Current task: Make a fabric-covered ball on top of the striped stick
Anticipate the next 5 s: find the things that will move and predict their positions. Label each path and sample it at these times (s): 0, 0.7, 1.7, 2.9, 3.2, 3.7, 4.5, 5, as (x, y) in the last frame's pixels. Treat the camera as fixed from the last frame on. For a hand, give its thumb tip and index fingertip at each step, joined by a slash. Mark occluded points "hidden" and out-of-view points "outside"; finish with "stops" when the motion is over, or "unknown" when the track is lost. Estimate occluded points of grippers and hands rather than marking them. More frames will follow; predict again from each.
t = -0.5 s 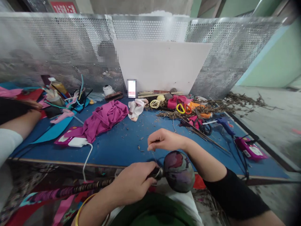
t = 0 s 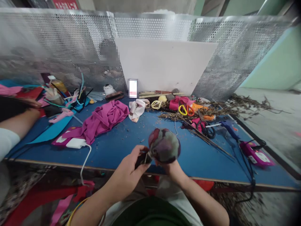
striped stick with camouflage fabric ball: (163, 146) (160, 142) (156, 136) (163, 115) (163, 114) (163, 115) (162, 117) (161, 118)
thin white string: (176, 127) (176, 135) (177, 136) (168, 143) stops
left hand: (149, 162)/(151, 156) (154, 159)/(154, 155) (152, 155)/(148, 152) (158, 139)/(159, 133) (153, 134)/(153, 127) (163, 126)/(160, 123) (160, 126)/(160, 133) (160, 130)/(157, 138)
right hand: (154, 152)/(153, 155) (159, 158)/(163, 174) (174, 144)/(172, 156) (169, 115)/(170, 124) (170, 115)/(170, 124) (169, 116)/(169, 124) (167, 118)/(166, 126) (165, 119)/(165, 127)

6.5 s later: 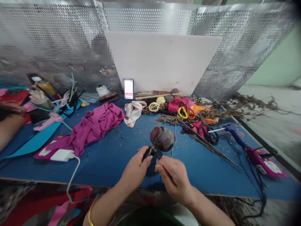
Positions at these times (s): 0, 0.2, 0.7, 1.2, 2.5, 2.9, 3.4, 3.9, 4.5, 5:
striped stick with camouflage fabric ball: (161, 139) (160, 144) (186, 187) (166, 150) (157, 146) (162, 157) (186, 189) (167, 155) (166, 153) (164, 152)
thin white string: (173, 151) (175, 133) (157, 160) hidden (174, 148) (178, 141) (158, 170) (176, 130) (168, 132) (167, 133)
left hand: (152, 156)/(155, 152) (149, 161)/(153, 154) (156, 195)/(163, 190) (146, 170)/(149, 159) (147, 165)/(149, 162) (152, 177)/(155, 174) (155, 199)/(162, 192) (148, 174)/(151, 167) (153, 173)/(154, 171) (149, 170)/(151, 164)
right hand: (159, 167)/(157, 176) (173, 158)/(168, 167) (149, 139)/(156, 147) unknown

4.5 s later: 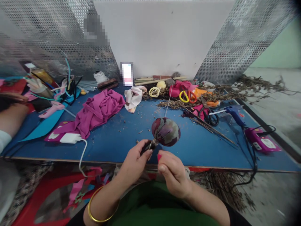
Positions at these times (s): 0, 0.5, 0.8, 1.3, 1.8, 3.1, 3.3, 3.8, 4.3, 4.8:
striped stick with camouflage fabric ball: (165, 132) (163, 133) (159, 135) (183, 169) (170, 140) (159, 140) (166, 154) (177, 171) (179, 173) (180, 173)
thin white string: (166, 112) (166, 113) (166, 118) (159, 153) (164, 112) (165, 122) (166, 118) (155, 155) stops
left hand: (153, 150)/(154, 149) (150, 149)/(151, 144) (145, 151)/(147, 146) (155, 175)/(159, 170) (149, 154)/(153, 147) (144, 155)/(149, 149) (148, 164)/(153, 158) (151, 175)/(158, 171) (152, 179)/(158, 172) (153, 178)/(159, 171)
right hand: (161, 165)/(164, 177) (153, 167)/(158, 176) (168, 155)/(169, 162) (151, 142)/(159, 146) (158, 148)/(161, 160) (170, 152)/(166, 157) (165, 142)/(163, 147) (150, 142)/(155, 148) stops

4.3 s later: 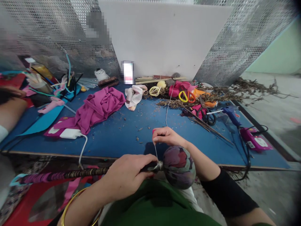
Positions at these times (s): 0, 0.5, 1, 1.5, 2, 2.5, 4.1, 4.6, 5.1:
striped stick with camouflage fabric ball: (178, 167) (179, 167) (177, 163) (165, 137) (161, 128) (163, 128) (168, 138) (159, 127) (159, 127)
thin white string: (156, 152) (155, 152) (154, 152) (166, 111) (166, 108) (165, 107) hidden (160, 107) (164, 110)
left hand: (152, 173)/(158, 167) (153, 171)/(158, 165) (150, 169)/(155, 162) (142, 153)/(146, 146) (148, 144)/(149, 140) (148, 144)/(150, 138) (147, 152)/(150, 143) (150, 145)/(150, 142) (150, 143)/(151, 138)
right hand: (153, 140)/(156, 146) (151, 139)/(153, 145) (149, 142)/(152, 147) (154, 143)/(151, 139) (165, 156)/(159, 166) (158, 155)/(159, 167) unknown

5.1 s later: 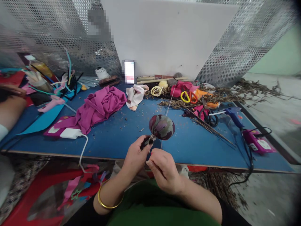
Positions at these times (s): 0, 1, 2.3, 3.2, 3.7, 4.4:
striped stick with camouflage fabric ball: (161, 128) (152, 118) (154, 119) (155, 120) (155, 121) (154, 123)
thin white string: (167, 110) (164, 135) (154, 136) (162, 131) (150, 139) (151, 141)
left hand: (152, 144)/(153, 139) (142, 129)/(148, 133) (151, 132)/(150, 131) (152, 138)/(152, 131) (150, 137)/(150, 131) (150, 142)/(149, 131)
right hand: (150, 162)/(156, 174) (177, 138)/(175, 133) (158, 141)/(156, 144) (155, 145)/(154, 148) (152, 140)/(152, 144) (156, 141)/(156, 144)

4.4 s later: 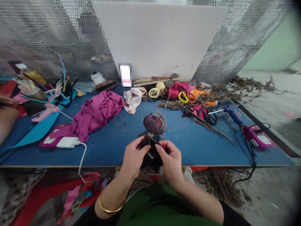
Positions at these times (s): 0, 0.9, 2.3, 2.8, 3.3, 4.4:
striped stick with camouflage fabric ball: (154, 126) (158, 125) (162, 129) (167, 137) (164, 130) (174, 135)
thin white string: (153, 144) (164, 143) (172, 108) (170, 114) (170, 110) (170, 108)
left hand: (152, 145)/(150, 135) (154, 144)/(153, 137) (153, 146)/(155, 145) (158, 156)/(156, 150) (155, 151)/(154, 146) (151, 153)/(155, 148)
right hand: (157, 145)/(158, 147) (142, 176)/(139, 172) (180, 171)/(167, 182) (178, 161)/(177, 179) (177, 144)/(176, 150) (163, 149)/(162, 144)

